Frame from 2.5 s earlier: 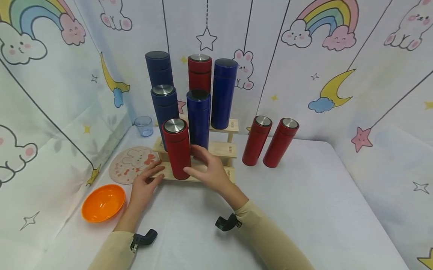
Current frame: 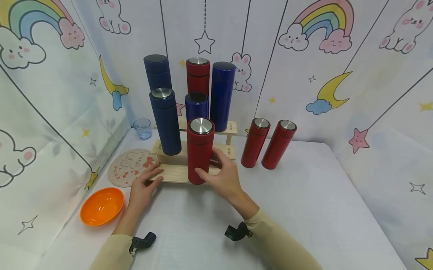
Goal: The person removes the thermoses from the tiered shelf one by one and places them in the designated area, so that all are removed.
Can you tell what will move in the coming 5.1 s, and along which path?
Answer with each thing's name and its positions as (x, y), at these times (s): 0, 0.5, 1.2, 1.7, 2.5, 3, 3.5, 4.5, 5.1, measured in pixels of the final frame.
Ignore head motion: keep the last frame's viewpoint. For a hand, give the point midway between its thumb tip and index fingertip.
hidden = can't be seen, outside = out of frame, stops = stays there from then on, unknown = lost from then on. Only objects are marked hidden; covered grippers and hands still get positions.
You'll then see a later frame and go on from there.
red thermos with silver top: (200, 151) (215, 149) (231, 144) (242, 137) (261, 130) (275, 126) (289, 121) (323, 121) (322, 126)
right hand: (201, 158) (215, 156) (231, 152) (242, 146) (262, 136) (274, 133) (288, 130) (322, 127) (323, 130)

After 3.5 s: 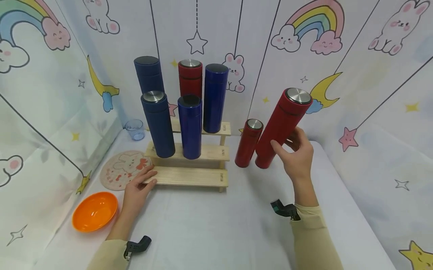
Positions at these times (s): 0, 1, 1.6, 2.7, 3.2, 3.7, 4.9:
red thermos with silver top: (281, 123) (320, 139) (318, 139) (297, 146) (292, 147) (294, 149) (298, 152)
right hand: (280, 131) (313, 128) (314, 131) (297, 144) (295, 147) (297, 147) (317, 133)

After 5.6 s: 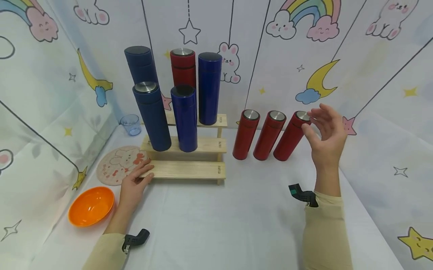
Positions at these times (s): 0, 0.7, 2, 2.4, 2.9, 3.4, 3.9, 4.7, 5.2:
glossy blue thermos with black top: (185, 119) (185, 119) (185, 119) (185, 119) (185, 119) (185, 118) (186, 119) (199, 121) (215, 122)
right hand: (314, 114) (266, 116) (210, 126) (200, 128) (195, 128) (190, 126) (190, 126) (201, 129) (215, 131)

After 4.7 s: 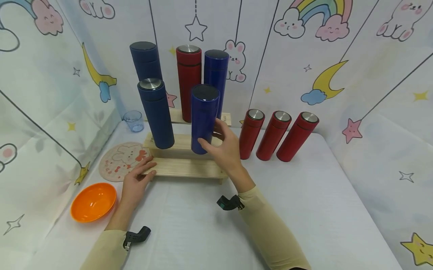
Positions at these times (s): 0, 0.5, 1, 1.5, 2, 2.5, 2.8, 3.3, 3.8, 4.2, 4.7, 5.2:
glossy blue thermos with black top: (203, 120) (220, 122) (238, 126) (253, 130) (256, 138) (251, 146) (250, 148) (250, 150) (251, 153) (251, 156) (251, 152) (251, 152)
right hand: (205, 128) (220, 130) (240, 135) (253, 139) (257, 145) (253, 153) (252, 155) (251, 157) (251, 162) (254, 168) (239, 176) (185, 135)

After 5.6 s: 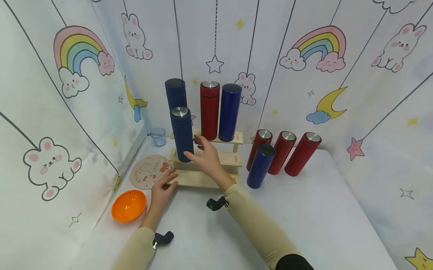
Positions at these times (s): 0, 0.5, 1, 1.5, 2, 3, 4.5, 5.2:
matte navy thermos with silver top: (183, 135) (183, 135) (192, 138) (207, 140) (222, 142) (280, 154) (291, 165) (284, 167)
right hand: (191, 144) (186, 143) (193, 144) (208, 147) (222, 151) (280, 166) (289, 170) (286, 173)

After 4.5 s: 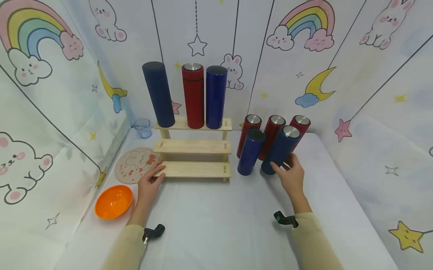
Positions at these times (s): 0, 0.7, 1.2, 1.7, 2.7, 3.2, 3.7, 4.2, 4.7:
matte navy thermos with silver top: (279, 151) (271, 153) (273, 154) (270, 156) stops
right hand: (279, 157) (276, 159) (276, 160) (288, 149) (272, 108) (242, 100) (222, 95) (217, 95) (218, 96)

